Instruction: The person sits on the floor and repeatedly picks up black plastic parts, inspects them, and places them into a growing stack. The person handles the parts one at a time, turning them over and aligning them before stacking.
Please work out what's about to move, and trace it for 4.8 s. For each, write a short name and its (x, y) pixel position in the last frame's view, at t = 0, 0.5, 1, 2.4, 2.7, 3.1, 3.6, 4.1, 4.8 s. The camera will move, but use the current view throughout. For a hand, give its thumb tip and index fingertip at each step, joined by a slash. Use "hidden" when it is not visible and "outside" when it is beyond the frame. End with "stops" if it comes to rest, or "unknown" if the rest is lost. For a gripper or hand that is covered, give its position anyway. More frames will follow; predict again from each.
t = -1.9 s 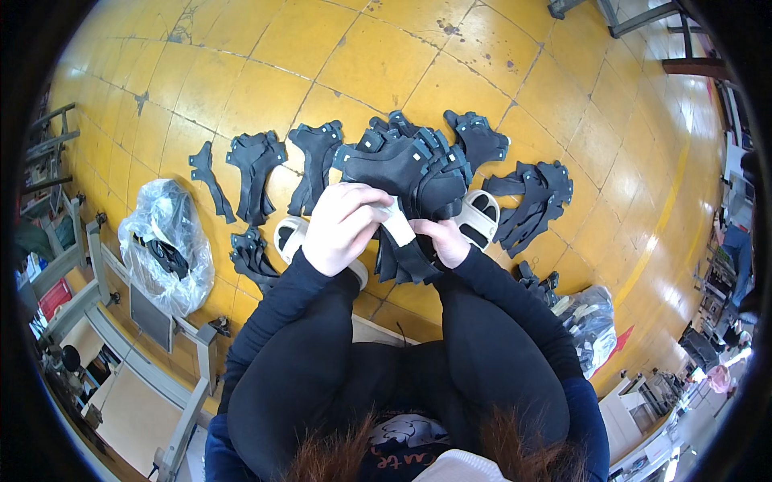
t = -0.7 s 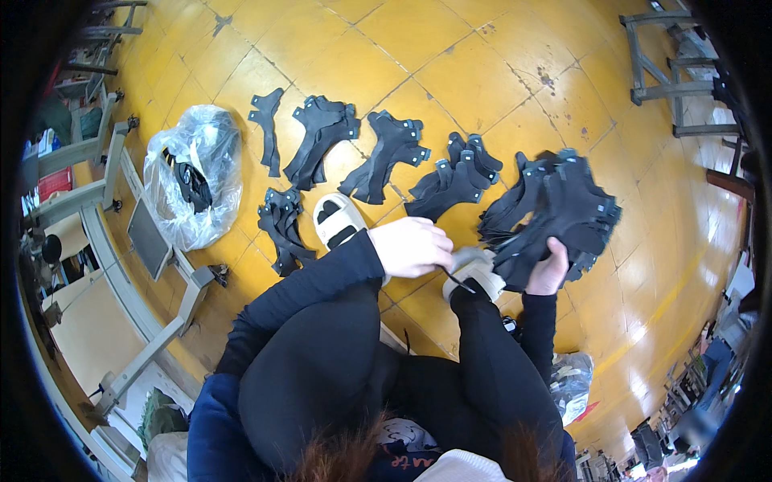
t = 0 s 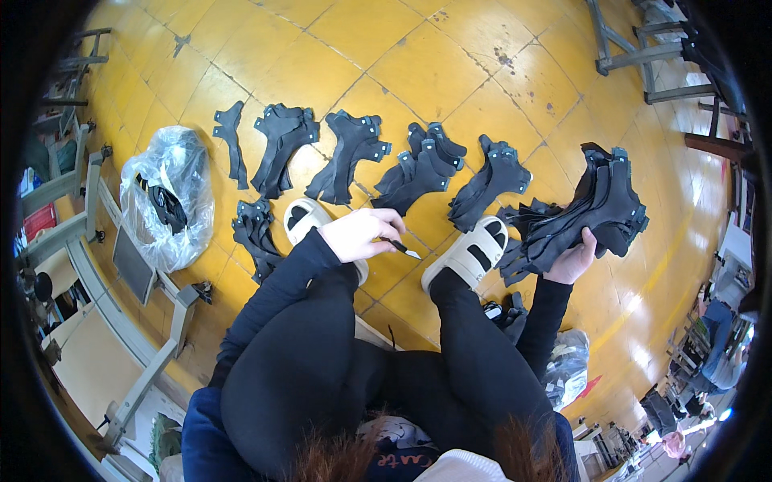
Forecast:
stack of black Y-shaped pieces: (587, 217) (606, 230) (607, 232) (620, 240) (621, 236) (620, 240) (639, 252) (649, 292) (646, 284)
black Y-shaped piece: (401, 247) (412, 244) (307, 156) (353, 229) (351, 227) (353, 227) (345, 228) (343, 226) (371, 199)
left hand: (391, 250)/(397, 245) (407, 241)/(412, 233) (294, 151)/(287, 138) (348, 230)/(344, 225) (347, 224)/(343, 220) (348, 225)/(344, 221) (338, 226)/(333, 218) (334, 221)/(331, 218) (354, 199)/(352, 183)
right hand: (585, 229)/(589, 212) (607, 242)/(608, 226) (612, 243)/(607, 221) (618, 254)/(615, 231) (623, 254)/(617, 229) (623, 252)/(618, 226) (639, 268)/(637, 242) (652, 309)/(659, 284) (653, 300)/(658, 273)

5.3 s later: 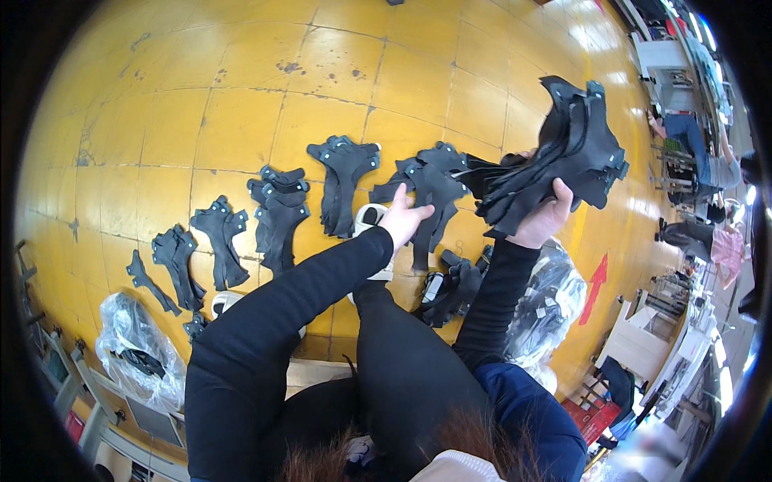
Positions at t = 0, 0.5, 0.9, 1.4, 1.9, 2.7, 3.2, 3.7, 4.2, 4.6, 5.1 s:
stack of black Y-shaped pieces: (558, 163) (466, 140) (392, 150) (339, 199) (319, 256) (362, 201) (407, 164) (435, 164) (427, 162) (432, 161) (439, 159)
black Y-shaped piece: hidden hidden (380, 130) (306, 191) (285, 244) (313, 284) (260, 325) (236, 297) (269, 278) (267, 270) (253, 257)
left hand: (427, 208)/(407, 188) (300, 220)/(315, 186) unknown
right hand: (559, 181)/(549, 148) (465, 178)/(458, 149) (397, 197)/(389, 172) (341, 243)/(335, 208) (320, 278)/(315, 267) (374, 226)/(367, 212) (401, 194)/(396, 179) (443, 172)/(423, 161) (435, 172)/(414, 162) (440, 173)/(417, 163) (442, 177)/(427, 163)

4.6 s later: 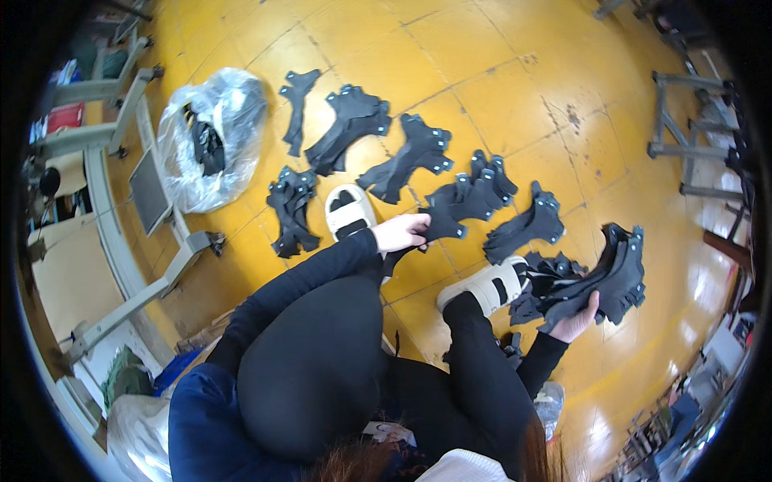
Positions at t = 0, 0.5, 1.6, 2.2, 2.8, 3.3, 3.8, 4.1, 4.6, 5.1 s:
stack of black Y-shaped pieces: (597, 283) (601, 285) (586, 262) (524, 237) (519, 243) (516, 238) (563, 255) (585, 265) (626, 311) (627, 314)
black Y-shaped piece: (438, 225) (435, 203) (432, 52) (442, 53) stops
black Y-shaped piece: hidden hidden hidden (521, 220) (514, 221) (508, 254) (503, 315) (489, 328) (498, 292) (479, 248)
left hand: (425, 239)/(434, 232) (422, 236)/(427, 216) (401, 87)/(395, 73) (497, 226)/(524, 196) (492, 226)/(499, 202) (483, 269)/(485, 258) (473, 312)/(475, 316) (459, 338)/(461, 337) (485, 290)/(507, 289) (478, 239)/(477, 240)
right hand: (595, 295)/(588, 273) (594, 298)/(590, 279) (576, 277)/(568, 261) (503, 263)/(503, 247) (491, 272)/(497, 253) (490, 269)/(491, 257) (547, 293)/(537, 255) (565, 283)/(563, 264) (616, 318)/(615, 303) (617, 323)/(618, 309)

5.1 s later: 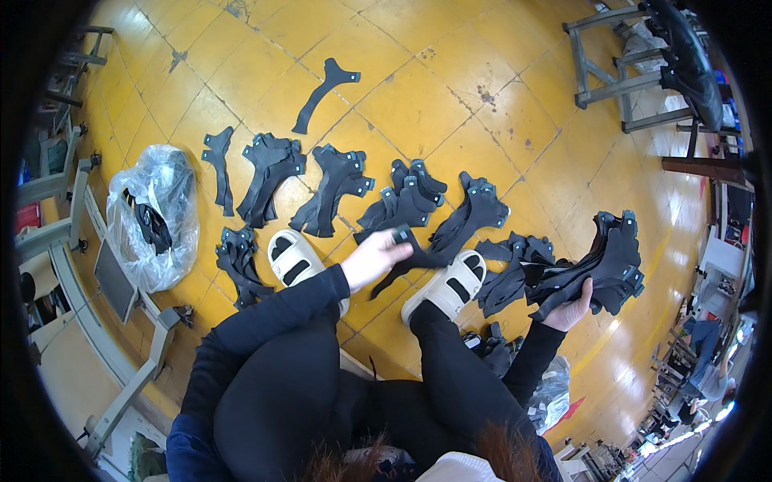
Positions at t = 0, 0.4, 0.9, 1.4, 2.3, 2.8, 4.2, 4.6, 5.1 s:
stack of black Y-shaped pieces: (597, 270) (598, 270) (596, 271) (598, 274) (602, 270) (602, 266) (609, 285) (625, 318) (607, 276)
black Y-shaped piece: (416, 257) (391, 238) (403, 245) (418, 306) (393, 295) (386, 291) (377, 285) (467, 280) (486, 210)
left hand: (411, 249)/(412, 249) (389, 258)/(392, 247) (396, 263)/(402, 258) (397, 314)/(392, 309) (376, 297)/(385, 289) (370, 290)/(384, 285) (355, 284)/(368, 277) (443, 286)/(455, 275) (457, 253)/(460, 250)
right hand: (589, 282)/(586, 268) (590, 282)/(584, 267) (588, 281)/(586, 268) (586, 282)/(585, 270) (595, 282)/(587, 264) (597, 277)/(590, 261) (603, 294)/(598, 276) (623, 327)/(623, 312) (583, 291)/(593, 279)

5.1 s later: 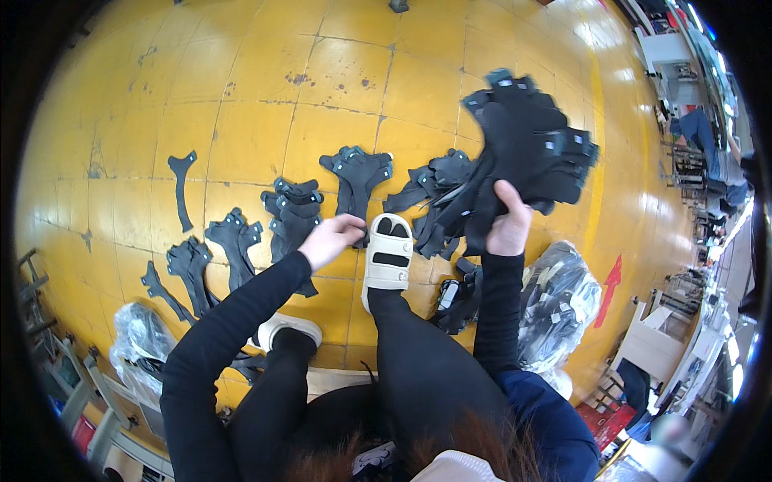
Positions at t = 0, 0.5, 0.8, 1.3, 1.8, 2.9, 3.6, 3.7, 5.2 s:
stack of black Y-shaped pieces: (515, 151) (424, 160) (412, 164) (354, 179) (335, 196) (316, 210) (309, 266) (306, 270) (342, 295)
black Y-shaped piece: hidden (416, 156) (399, 159) (352, 182) (332, 181) (480, 197) hidden hidden hidden
black Y-shaped piece: hidden hidden hidden hidden hidden (311, 202) (318, 273) (314, 275) (391, 133)
left hand: (358, 232)/(363, 226) (379, 174)/(386, 145) (373, 189)/(373, 147) (347, 214)/(367, 184) (319, 207)/(340, 198) (296, 233)/(313, 225) (315, 289)/(334, 276) (312, 296)/(331, 284) (336, 319)/(345, 315)
right hand: (496, 186)/(503, 163) (407, 206)/(412, 172) (394, 214)/(397, 179) (366, 226)/(358, 193) (390, 194)/(405, 152) (502, 196)/(504, 184) (338, 267)/(333, 258) (335, 275)/(328, 264) (414, 143)/(409, 121)

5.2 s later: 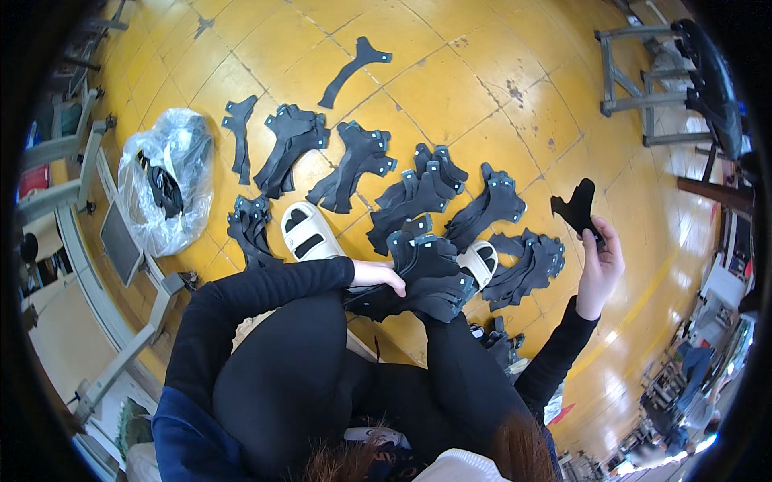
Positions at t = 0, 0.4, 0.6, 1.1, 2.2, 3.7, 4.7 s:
stack of black Y-shaped pieces: (420, 277) (434, 275) (439, 267) (449, 267) (425, 230) (398, 209) (391, 216)
black Y-shaped piece: (577, 211) (547, 160) (495, 140) (411, 128) hidden hidden hidden
black Y-shaped piece: hidden hidden hidden hidden hidden (407, 232) (363, 69)
left hand: (404, 293)/(402, 292) (414, 290)/(414, 284) (423, 284)/(421, 278) (428, 282)/(432, 292) (414, 256)/(423, 264) (389, 226)/(407, 226) (377, 240)/(387, 243)
right hand: (585, 231)/(593, 216) (569, 176)/(571, 159) (526, 145)/(523, 128) (440, 130)/(434, 117) (396, 187)/(385, 171) (430, 229)/(425, 218) (409, 55)/(419, 33)

